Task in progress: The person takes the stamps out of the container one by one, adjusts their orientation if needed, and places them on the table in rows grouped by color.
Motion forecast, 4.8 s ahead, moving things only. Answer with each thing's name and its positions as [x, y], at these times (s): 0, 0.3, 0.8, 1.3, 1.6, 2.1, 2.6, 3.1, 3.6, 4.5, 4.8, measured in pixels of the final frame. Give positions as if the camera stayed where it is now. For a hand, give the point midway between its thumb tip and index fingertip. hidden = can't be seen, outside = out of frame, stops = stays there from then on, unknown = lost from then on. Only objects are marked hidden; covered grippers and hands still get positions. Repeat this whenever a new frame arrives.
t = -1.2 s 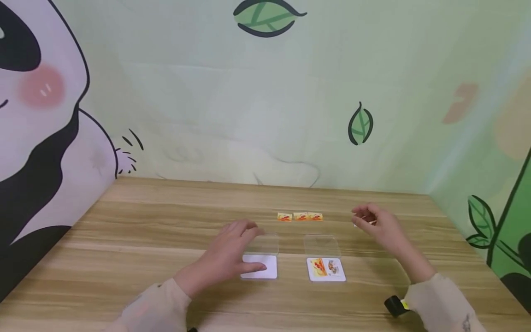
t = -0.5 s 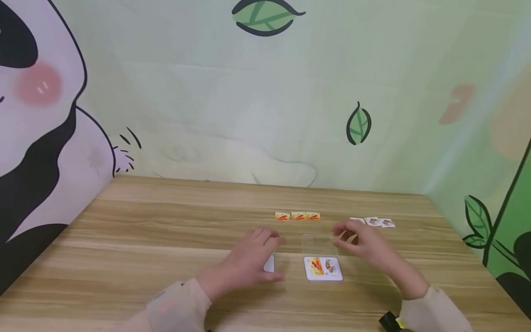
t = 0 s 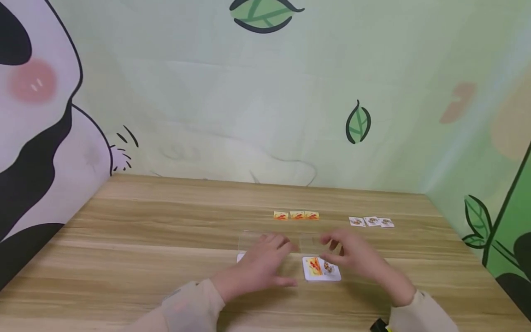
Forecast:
left hand: [293, 257] [299, 259] [303, 261] stops
right hand: [314, 243] [310, 248] [307, 255] stops

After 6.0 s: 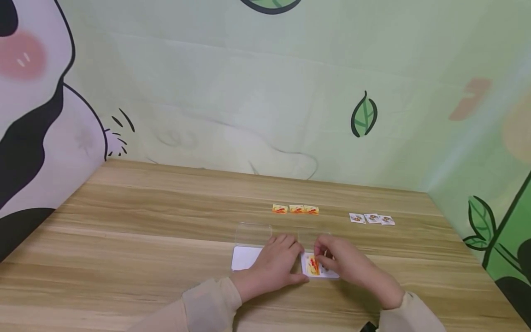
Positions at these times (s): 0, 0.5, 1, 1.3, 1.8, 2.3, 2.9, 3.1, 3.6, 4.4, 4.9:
yellow stamp with red design: [314, 265] [316, 261] [318, 250] [320, 243] [330, 230] [334, 225] [334, 215] [334, 213] [330, 210] stops
right hand: [310, 251] [314, 247] [319, 239] [321, 235] [330, 225] [334, 221] [334, 213] [334, 211] [329, 209] stops

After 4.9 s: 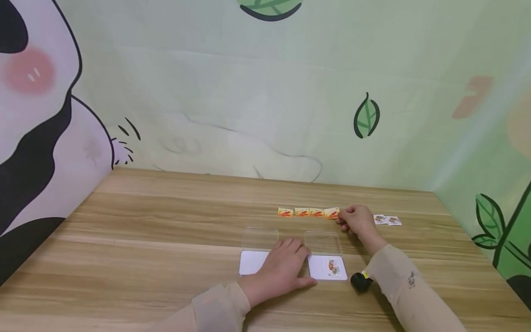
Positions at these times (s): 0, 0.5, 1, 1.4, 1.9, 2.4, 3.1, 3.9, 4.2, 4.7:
right hand: [331, 211] [331, 211] [331, 211] [331, 206] [332, 198] [332, 197] [329, 209] [330, 229] [329, 234] [327, 241]

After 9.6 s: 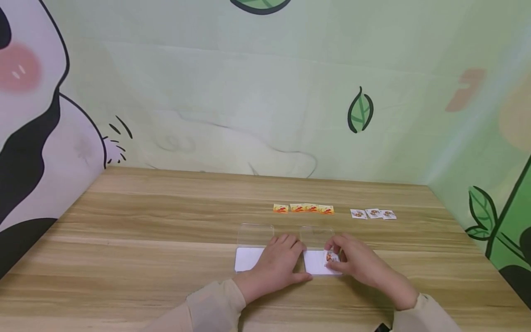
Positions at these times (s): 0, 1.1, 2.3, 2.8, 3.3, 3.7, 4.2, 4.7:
white stamp with brown figure: [331, 257] [331, 260] [329, 263] [330, 260] [335, 253] [340, 242] [350, 229] [359, 217]
right hand: [318, 251] [320, 249] [323, 248] [325, 247] [330, 239] [338, 231] [348, 220] [356, 209]

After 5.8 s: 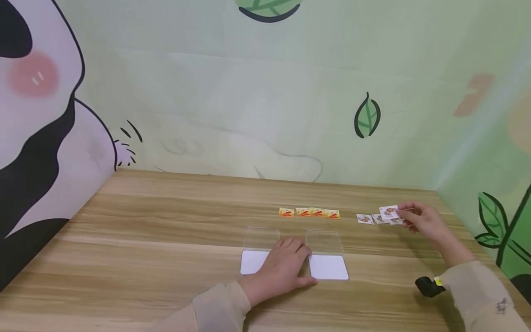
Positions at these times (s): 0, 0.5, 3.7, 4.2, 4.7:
white stamp with brown figure: [389, 212] [395, 212] [408, 220] stops
right hand: [383, 207] [387, 208] [399, 216] [402, 210] [398, 205]

